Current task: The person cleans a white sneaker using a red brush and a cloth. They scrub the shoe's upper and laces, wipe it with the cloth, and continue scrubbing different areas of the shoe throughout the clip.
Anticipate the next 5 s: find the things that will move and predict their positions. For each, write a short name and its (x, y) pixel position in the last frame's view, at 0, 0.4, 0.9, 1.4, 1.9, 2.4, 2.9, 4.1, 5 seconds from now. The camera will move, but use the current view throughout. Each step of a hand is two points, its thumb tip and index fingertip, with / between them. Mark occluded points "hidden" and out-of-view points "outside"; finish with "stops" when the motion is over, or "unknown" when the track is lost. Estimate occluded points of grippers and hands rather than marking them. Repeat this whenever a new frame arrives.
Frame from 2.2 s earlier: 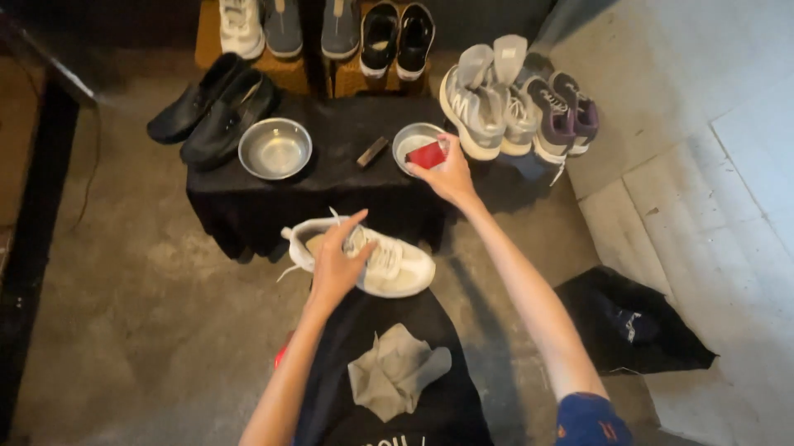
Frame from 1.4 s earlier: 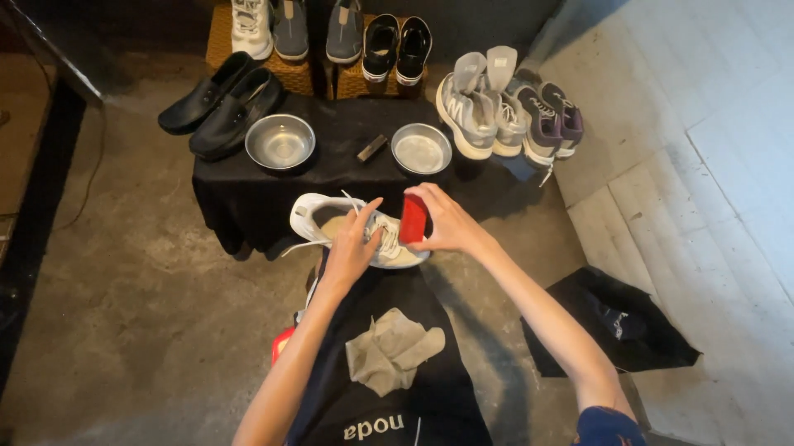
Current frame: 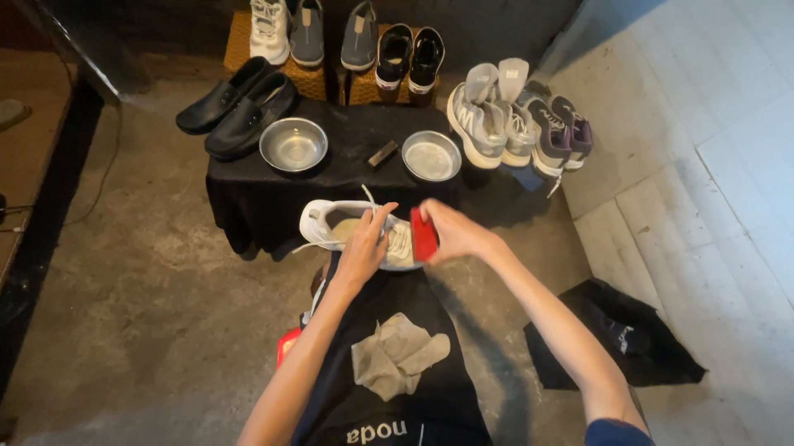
red brush: (423, 234) (420, 215) (420, 228) (417, 222) (423, 222) (418, 240) (422, 238) (423, 224) (410, 207)
right hand: (430, 267)/(424, 220) (420, 250)/(427, 205) (427, 260)/(422, 219) (419, 256)/(422, 213) (426, 255)/(426, 214) (420, 273)/(421, 230) (421, 272)/(424, 226) (423, 259)/(425, 215) (395, 233)/(398, 191)

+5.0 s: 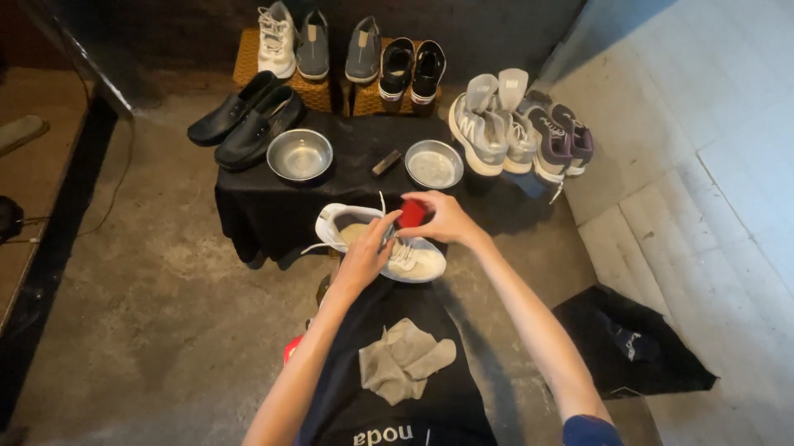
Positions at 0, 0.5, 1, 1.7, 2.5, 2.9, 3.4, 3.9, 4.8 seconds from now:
red brush: (413, 213) (420, 221) (427, 247) (431, 231) (428, 224) (428, 234) (424, 229) (428, 227) (429, 221)
left hand: (392, 242)/(403, 212) (389, 238)/(397, 207) (390, 240)/(403, 209) (391, 240)/(407, 211) (391, 240)/(406, 209) (391, 240)/(406, 212) (390, 241)/(405, 210) (392, 242)/(406, 211) (390, 238)/(393, 200)
right hand: (398, 239)/(401, 197) (409, 245)/(410, 203) (431, 277)/(411, 222) (438, 263)/(426, 209) (427, 261)/(430, 212) (427, 267)/(431, 220) (421, 261)/(430, 217) (424, 263)/(432, 219) (425, 258)/(432, 212)

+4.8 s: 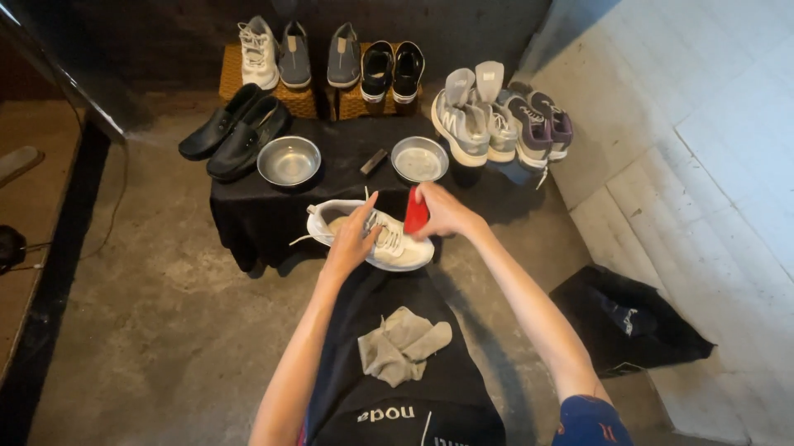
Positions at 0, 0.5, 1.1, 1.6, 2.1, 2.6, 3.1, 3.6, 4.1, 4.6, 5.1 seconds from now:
red brush: (416, 211) (417, 211) (413, 217) (411, 209) (407, 208) (406, 205) (399, 206) (395, 203) stops
right hand: (415, 246)/(418, 201) (415, 244)/(419, 202) (413, 248)/(418, 210) (401, 237)/(417, 200) (390, 216)/(411, 199) (385, 212)/(410, 199) (376, 214)/(394, 200) (371, 210)/(386, 196) (377, 207)/(395, 194) (380, 208)/(402, 190) (375, 207)/(396, 194)

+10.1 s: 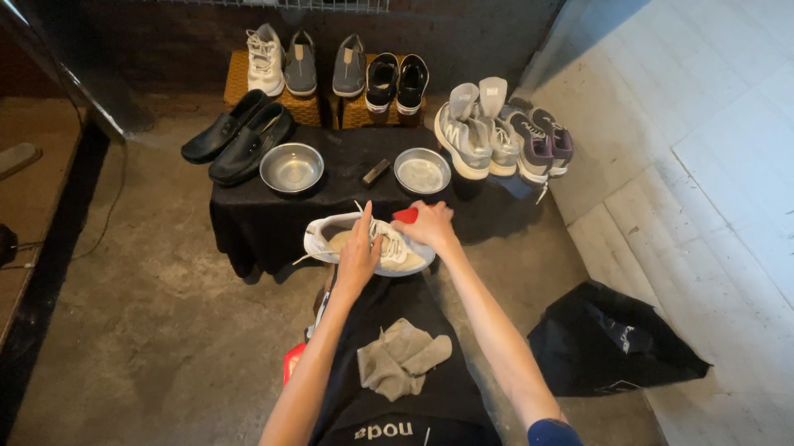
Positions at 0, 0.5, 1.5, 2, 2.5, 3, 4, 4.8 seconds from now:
red brush: (406, 216) (405, 218) (415, 222) (418, 235) (413, 231) (413, 236) (414, 214) (411, 219)
right hand: (387, 225)/(410, 209) (386, 227)/(403, 215) (396, 233)/(417, 213) (419, 266)/(410, 214) (412, 255)/(405, 205) (412, 272)/(407, 220) (396, 238)/(422, 196) (392, 235)/(418, 209)

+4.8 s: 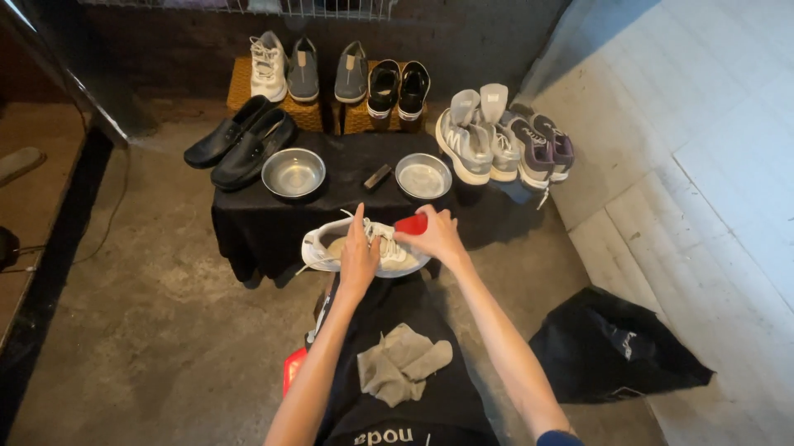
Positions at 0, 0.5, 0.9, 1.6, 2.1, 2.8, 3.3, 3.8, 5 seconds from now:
red brush: (411, 224) (412, 221) (414, 216) (404, 218) (396, 219) (395, 217) (387, 214) (377, 215) (382, 219)
right hand: (392, 240)/(418, 215) (393, 233)/(417, 213) (393, 229)/(415, 212) (383, 228)/(410, 213) (376, 228)/(396, 214) (376, 226)/(396, 213) (367, 225)/(385, 215) (358, 226)/(372, 212) (363, 226)/(379, 210)

